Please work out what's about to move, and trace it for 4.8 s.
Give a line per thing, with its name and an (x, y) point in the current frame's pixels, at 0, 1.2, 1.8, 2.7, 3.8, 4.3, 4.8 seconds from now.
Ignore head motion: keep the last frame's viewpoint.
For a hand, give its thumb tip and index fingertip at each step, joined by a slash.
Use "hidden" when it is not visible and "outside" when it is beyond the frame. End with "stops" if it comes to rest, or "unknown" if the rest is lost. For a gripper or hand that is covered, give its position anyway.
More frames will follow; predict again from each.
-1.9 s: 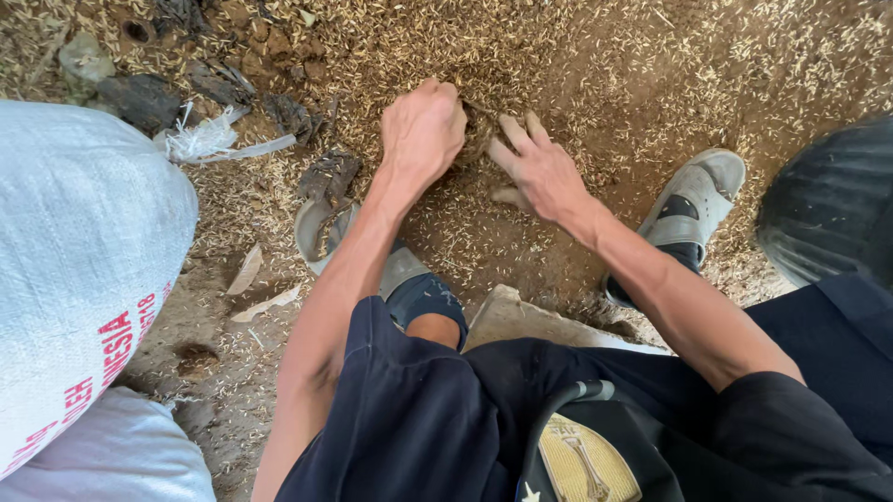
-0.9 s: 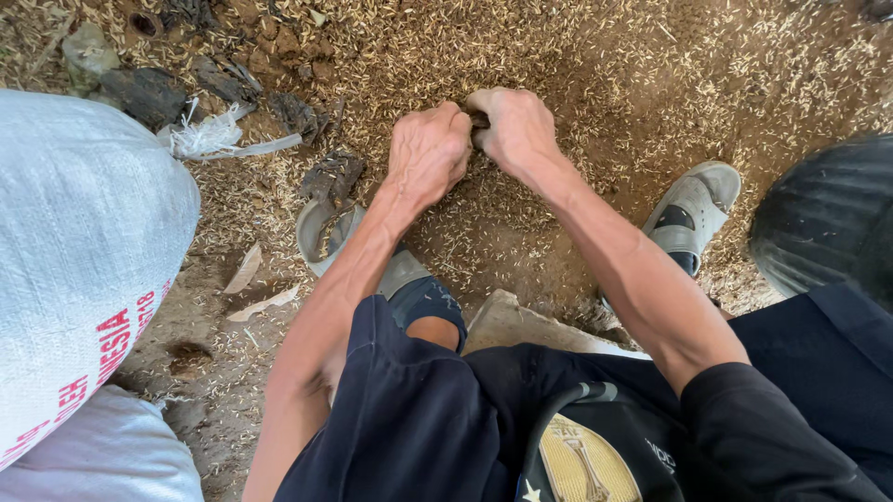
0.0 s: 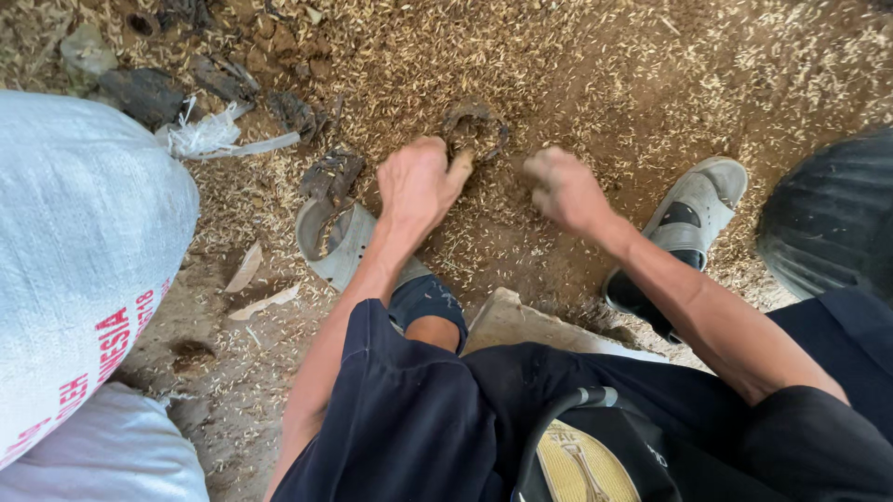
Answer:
small black polybag with soil and husk mix: (474, 132) (475, 128) (479, 126) (487, 105) (483, 121) (493, 132) (474, 133)
left hand: (468, 151)/(434, 168) (448, 134)/(440, 140) (472, 125)/(448, 134) (472, 117)/(460, 109) (452, 128)/(443, 133) (461, 136)/(460, 142) (458, 147)/(441, 153)
right hand: (537, 187)/(517, 168) (473, 129)/(463, 95) (504, 122)/(505, 123) (498, 113)/(499, 107) (514, 118)/(509, 84) (486, 140)/(490, 119) (479, 163)/(485, 102)

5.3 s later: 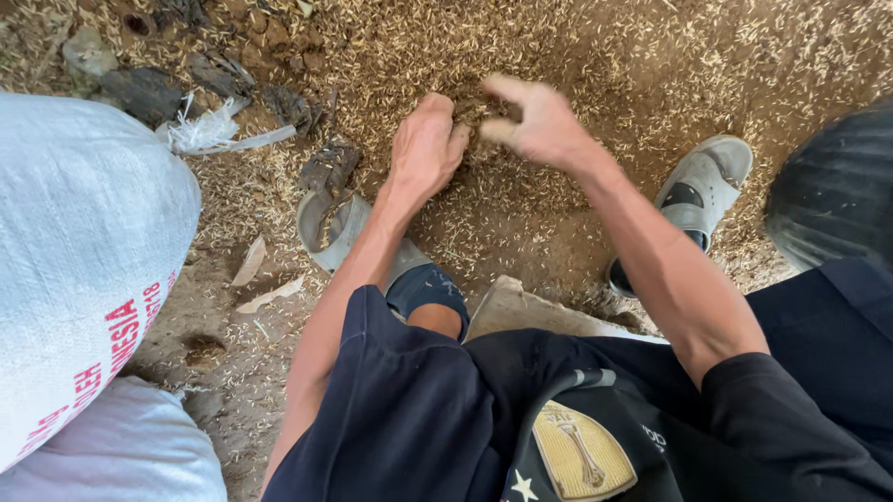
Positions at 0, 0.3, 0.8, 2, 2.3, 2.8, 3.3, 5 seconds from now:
small black polybag with soil and husk mix: (476, 120) (481, 121) (489, 123) (491, 129) (489, 133) (494, 131) (477, 130) hidden
left hand: (461, 125)/(447, 125) (455, 136)/(447, 128) (460, 121)/(466, 94) (479, 137)/(468, 110) (465, 135)/(466, 112) (471, 127)/(471, 123) (441, 149)/(425, 113) outside
right hand: (493, 132)/(485, 78) (488, 72)/(483, 13) (525, 114)/(512, 108) (516, 92)/(514, 90) (504, 120)/(506, 98) (492, 149)/(491, 102) (482, 135)/(487, 118) unknown

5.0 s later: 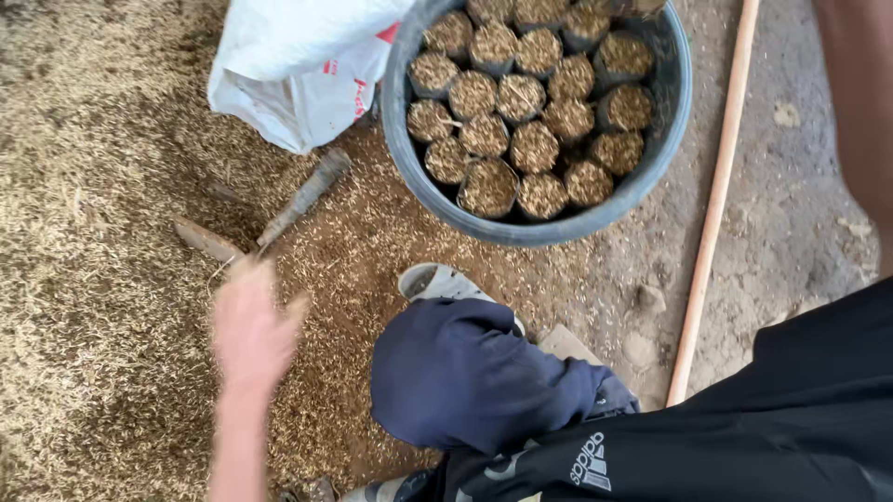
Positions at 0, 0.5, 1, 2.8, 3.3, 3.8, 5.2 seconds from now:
empty crumpled black polybag: (334, 500) (334, 500) (334, 500) (334, 500) (334, 500) (334, 500) (328, 420)
left hand: (305, 307)/(271, 277) (453, 214)/(399, 171) (456, 213)/(400, 173) outside (350, 475)/(346, 474) outside (343, 415)/(318, 411)

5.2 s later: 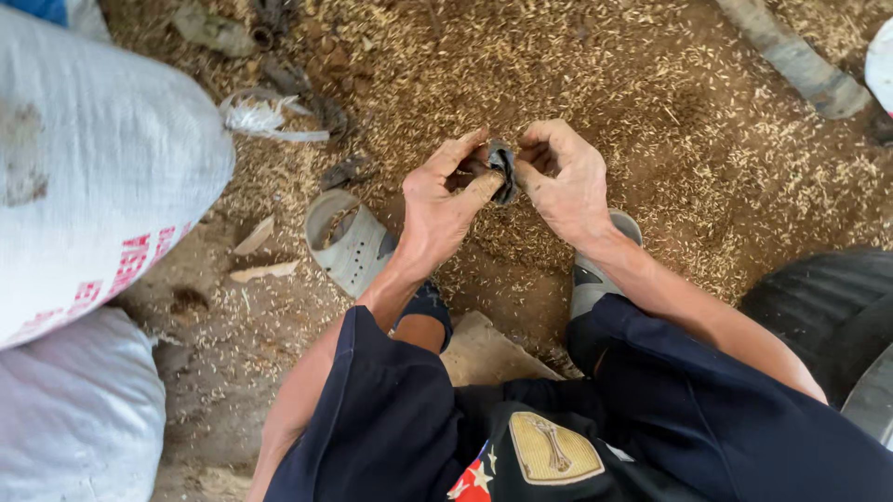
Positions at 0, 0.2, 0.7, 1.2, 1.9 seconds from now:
empty crumpled black polybag: (500, 170) (516, 171) (529, 169) (530, 152) (516, 165)
left hand: (492, 179)/(484, 136) (498, 168)/(502, 131) (510, 169)/(506, 131) (503, 153)/(494, 127) (483, 179)/(476, 158)
right hand: (515, 162)/(522, 145) (527, 176)/(524, 160) (544, 169)/(538, 166) (552, 172)/(545, 167) (545, 176)/(550, 175)

